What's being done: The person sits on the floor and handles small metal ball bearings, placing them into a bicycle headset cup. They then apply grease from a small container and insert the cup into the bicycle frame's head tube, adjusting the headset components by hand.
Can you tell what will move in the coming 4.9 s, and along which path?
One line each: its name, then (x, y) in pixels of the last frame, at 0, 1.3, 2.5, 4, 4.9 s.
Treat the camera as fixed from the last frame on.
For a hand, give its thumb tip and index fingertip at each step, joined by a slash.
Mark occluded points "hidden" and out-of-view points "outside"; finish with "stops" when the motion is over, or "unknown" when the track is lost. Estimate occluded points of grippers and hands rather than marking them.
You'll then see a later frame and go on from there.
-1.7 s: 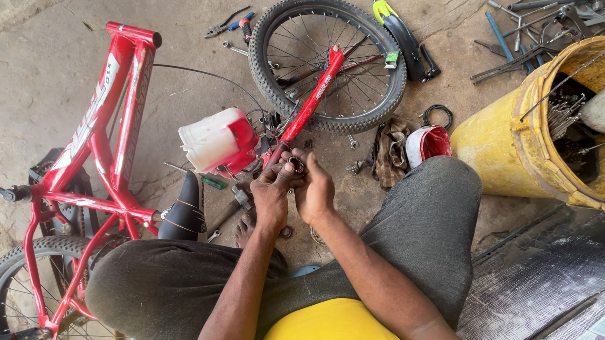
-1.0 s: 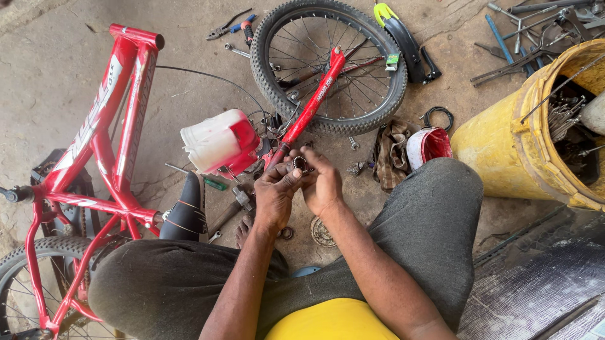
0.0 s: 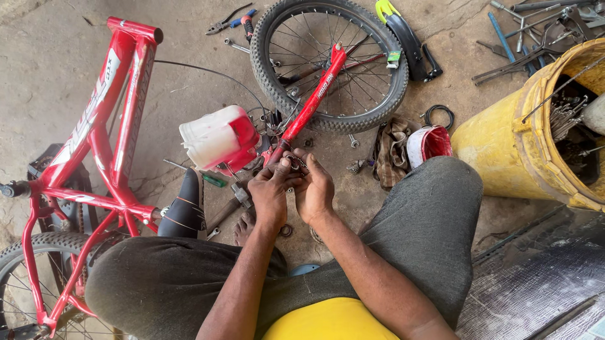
caged ball bearing ring: (295, 163) (289, 167) hidden (363, 155) hidden
bunch of spare ball bearing cages: (302, 169) (300, 173) (394, 158) (408, 162) hidden
grimy brown plastic jar: hidden hidden (332, 231) (332, 231) (349, 168)
round grimy jar lid: hidden hidden (331, 226) (335, 227) (332, 165)
left hand: (284, 161)/(290, 166) (273, 165)/(283, 158) (332, 179)/(325, 186) (331, 250)/(346, 210) (343, 202)/(323, 132)
right hand: (315, 155)/(297, 151) (310, 153)/(301, 148) (418, 140)/(401, 141) (431, 147)/(416, 148) (362, 160)/(328, 157)

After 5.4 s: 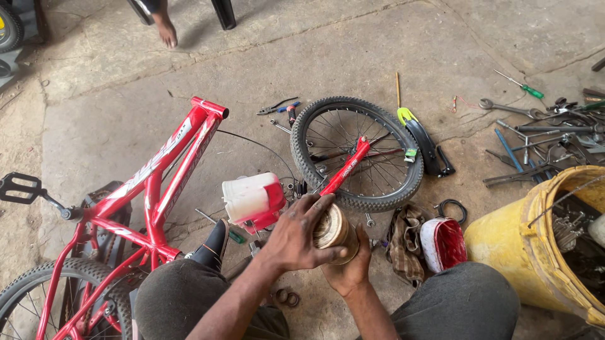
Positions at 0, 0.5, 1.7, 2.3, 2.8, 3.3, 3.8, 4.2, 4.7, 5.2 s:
grimy brown plastic jar: (341, 238) (336, 237) (329, 241) (327, 237) (327, 237) (319, 237) (324, 234) (322, 226) (327, 213) (336, 212)
round grimy jar lid: (328, 227) (326, 223) (313, 224) (312, 219) (314, 222) (301, 213) (309, 218) (279, 197) (304, 241) (321, 240)
left hand: (342, 256)/(326, 194) (331, 252)/(335, 195) (325, 229)/(305, 205) (332, 221)/(303, 191) (328, 241)/(320, 191) (319, 206)/(294, 196) (328, 228)/(309, 190) (295, 202)/(285, 177) (310, 256)/(309, 220) (323, 248)/(316, 214)
right hand: (364, 222)/(326, 208) (358, 225)/(327, 215) (346, 222)/(316, 217) (345, 221)/(316, 213) (344, 223)/(317, 213) (337, 225)/(315, 215) (344, 221)/(317, 214) (353, 220)/(323, 207) (362, 211)/(329, 196) (392, 188)/(383, 196)

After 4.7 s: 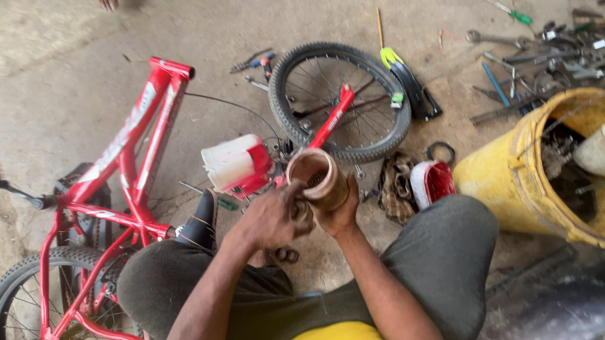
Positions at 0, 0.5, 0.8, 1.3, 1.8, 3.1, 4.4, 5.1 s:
grimy brown plastic jar: (319, 179) (339, 161) (359, 151) (349, 129) (326, 143) (305, 177) (337, 159) (326, 164)
round grimy jar lid: (299, 211) (326, 190) hidden hidden hidden hidden (312, 176) (311, 146)
left hand: (306, 225)/(301, 189) (319, 216)/(308, 182) (333, 210)/(328, 182) (330, 203)/(326, 178) (326, 216)/(322, 196) (327, 219)/(321, 197) (324, 219)/(319, 179) (326, 167)/(312, 151)
right hand: (355, 174)/(320, 162) (384, 147)/(375, 156) (354, 149)/(347, 156) (379, 156)/(375, 164) (352, 196)/(360, 191) (368, 179)/(374, 171) (377, 162)/(335, 160) (347, 178)/(337, 165)

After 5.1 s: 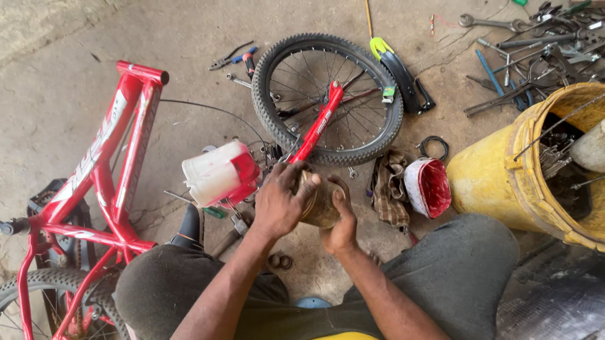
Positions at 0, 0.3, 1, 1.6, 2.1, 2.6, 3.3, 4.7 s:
grimy brown plastic jar: (320, 202) (347, 215) (364, 207) (341, 207) (360, 245) (367, 228) stops
round grimy jar lid: (303, 192) (361, 217) (365, 201) (336, 207) (361, 247) (370, 228) stops
left hand: (319, 183)/(304, 164) (334, 220)/(332, 180) (337, 203)/(316, 156) (328, 220)/(332, 160) (323, 193)/(315, 161) (286, 157)/(270, 136) (274, 148)/(255, 134) (238, 147)/(221, 139)
right hand: (341, 193)/(331, 176) (341, 187)/(314, 186) (357, 175)/(325, 173) (319, 196)/(320, 167) (357, 232)/(347, 225) (338, 202)/(336, 185) (340, 206)/(341, 196) (264, 233)/(244, 217)

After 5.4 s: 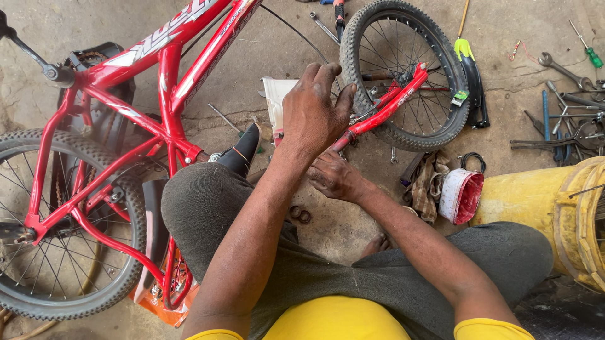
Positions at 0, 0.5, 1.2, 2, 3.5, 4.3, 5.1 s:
caged ball bearing ring: hidden (323, 161) hidden hidden (334, 166) (310, 155) (316, 150)
left hand: (353, 89)/(336, 69) (347, 99)/(327, 85) (305, 170)/(298, 168) (313, 170)/(301, 165) (313, 165)/(300, 162) (318, 162)/(306, 165) (324, 161)/(301, 160)
right hand: (310, 181)/(296, 168) (354, 160)/(338, 147) (367, 143)/(385, 119) (381, 137)/(382, 129) (332, 165)/(335, 160) (326, 167)/(324, 166) (338, 149)/(335, 138)

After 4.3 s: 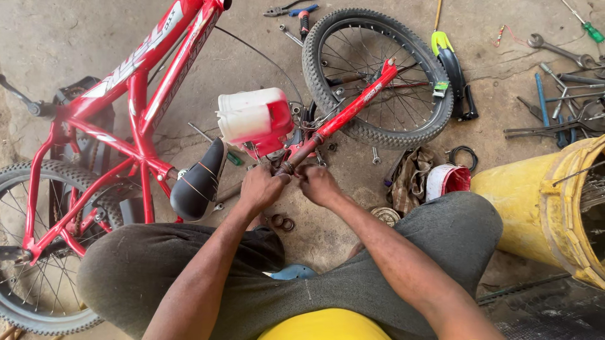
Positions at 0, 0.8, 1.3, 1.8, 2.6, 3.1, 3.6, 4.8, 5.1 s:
red bicycle fork with front wheel: (372, 89) (374, 89) (375, 87) (376, 86) (378, 86) (375, 96) (372, 92) (378, 75) (370, 73)
white and red plastic bicycle basket: (255, 120) (255, 120) (255, 120) (255, 120) (255, 120) (261, 125) (263, 107) (268, 89) (266, 82)
left hand: (287, 177)/(277, 180) (293, 175)/(272, 176) (279, 178)/(269, 173) (288, 176)/(269, 176) (289, 179)/(274, 180) (306, 180)/(292, 179) (317, 160)/(298, 155) (304, 148)/(281, 138) (203, 127)/(182, 116)
right hand: (305, 179)/(304, 178) (305, 161)/(300, 151) (286, 177)/(271, 166) (307, 149)/(297, 144) (346, 148)/(349, 134) (351, 138)/(358, 129) (366, 146)/(368, 127) (366, 85)/(355, 69) (367, 81)/(358, 64)

